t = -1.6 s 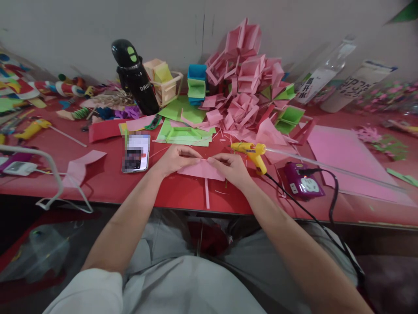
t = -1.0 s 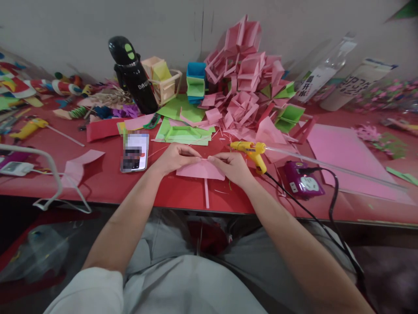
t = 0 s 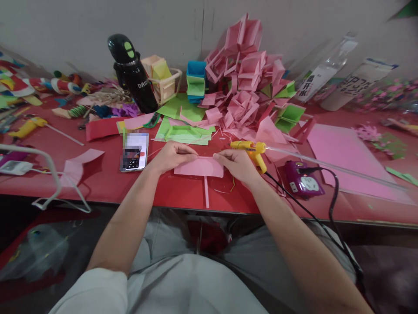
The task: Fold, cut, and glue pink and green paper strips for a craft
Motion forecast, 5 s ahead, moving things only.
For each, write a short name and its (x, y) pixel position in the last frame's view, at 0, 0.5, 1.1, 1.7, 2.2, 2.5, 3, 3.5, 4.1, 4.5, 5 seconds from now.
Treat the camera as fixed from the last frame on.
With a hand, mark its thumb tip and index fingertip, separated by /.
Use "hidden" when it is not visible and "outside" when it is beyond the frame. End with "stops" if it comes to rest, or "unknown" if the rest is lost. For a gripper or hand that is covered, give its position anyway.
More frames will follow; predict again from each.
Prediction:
left hand: (199, 158)/(198, 157) (191, 156)/(190, 151) (191, 156)/(191, 151) (204, 158)/(203, 158) (204, 160)/(203, 159) (199, 158)/(198, 154) (202, 157)/(200, 156) (203, 157)/(201, 156) (201, 155)/(200, 155) (197, 156)/(196, 155) (196, 158)/(196, 154)

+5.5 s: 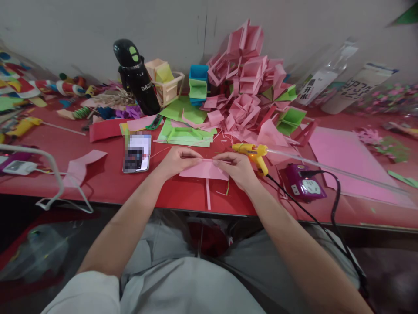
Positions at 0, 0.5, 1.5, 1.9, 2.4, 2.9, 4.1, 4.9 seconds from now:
left hand: (203, 162)/(203, 159) (201, 158)/(199, 158) (197, 159)/(196, 157) (196, 160)/(194, 157) (203, 161)/(202, 161) (207, 163)/(206, 161) (207, 166)/(206, 163) (199, 166)/(198, 164)

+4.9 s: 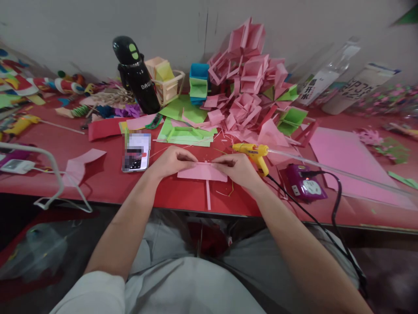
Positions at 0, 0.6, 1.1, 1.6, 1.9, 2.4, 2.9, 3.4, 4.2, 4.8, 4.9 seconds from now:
left hand: (199, 166)/(199, 164) (198, 163)/(197, 161) (196, 159)/(196, 155) (197, 158)/(197, 154) (197, 160)/(196, 154) (197, 158)/(195, 156) (197, 153)/(194, 155) (195, 156)/(194, 154) (195, 156)/(194, 154) (195, 151)/(192, 155) (195, 150)/(192, 156)
right hand: (212, 165)/(209, 164) (214, 162)/(213, 162) (214, 160)/(214, 158) (214, 159)/(214, 155) (214, 160)/(213, 156) (214, 160)/(213, 156) (215, 156)/(213, 157) (215, 158)/(215, 156) (214, 157)/(214, 156) (217, 154)/(223, 167) (217, 154)/(219, 165)

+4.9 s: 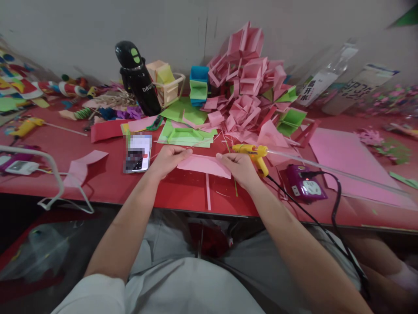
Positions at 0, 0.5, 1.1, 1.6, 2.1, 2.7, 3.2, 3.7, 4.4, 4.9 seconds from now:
left hand: (195, 151)/(193, 157) (194, 153)/(190, 159) (194, 153)/(190, 158) (193, 151)/(185, 161) unknown
right hand: (217, 155)/(219, 166) (220, 153)/(225, 168) (219, 155)/(217, 162) stops

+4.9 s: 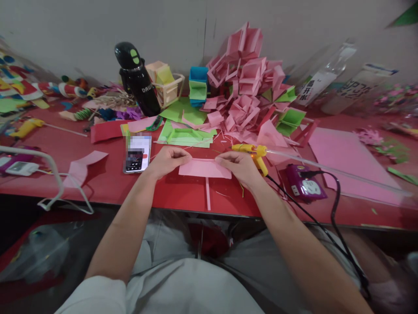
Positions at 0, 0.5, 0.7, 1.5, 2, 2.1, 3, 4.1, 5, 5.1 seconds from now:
left hand: (193, 159)/(192, 159) (194, 161)/(192, 160) (196, 161)/(195, 160) (199, 165)/(199, 165) (200, 167)/(200, 164) (200, 166)/(200, 164) (201, 167)/(202, 163) (203, 167)/(202, 164) stops
right hand: (216, 160)/(216, 159) (214, 162)/(216, 161) (213, 163)/(213, 162) (210, 164)/(209, 163) (209, 165)/(210, 163) (209, 165)/(210, 164) (208, 166)/(208, 162) (206, 166)/(206, 164) (205, 168)/(204, 167) (205, 168)/(204, 167)

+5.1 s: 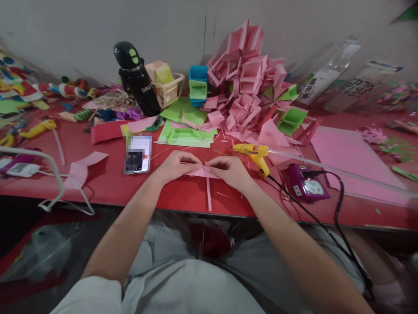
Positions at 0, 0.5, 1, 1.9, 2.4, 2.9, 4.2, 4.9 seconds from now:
pink paper sheet with pleats: (204, 172) (204, 169) (204, 169) (209, 167) (212, 170) (214, 172) (217, 177) (215, 181)
left hand: (203, 168)/(202, 167) (203, 166)/(201, 166) (202, 167)/(201, 166) (205, 173)/(206, 172) (216, 182)/(207, 174) (219, 182)/(205, 176) (214, 189)/(213, 174) (217, 195)/(217, 164)
right hand: (206, 169)/(205, 168) (206, 168)/(206, 168) (206, 169)/(205, 171) (210, 164)/(211, 162) (209, 160)/(208, 161) (209, 160)/(208, 164) (208, 167)/(212, 171) (211, 170)/(215, 162)

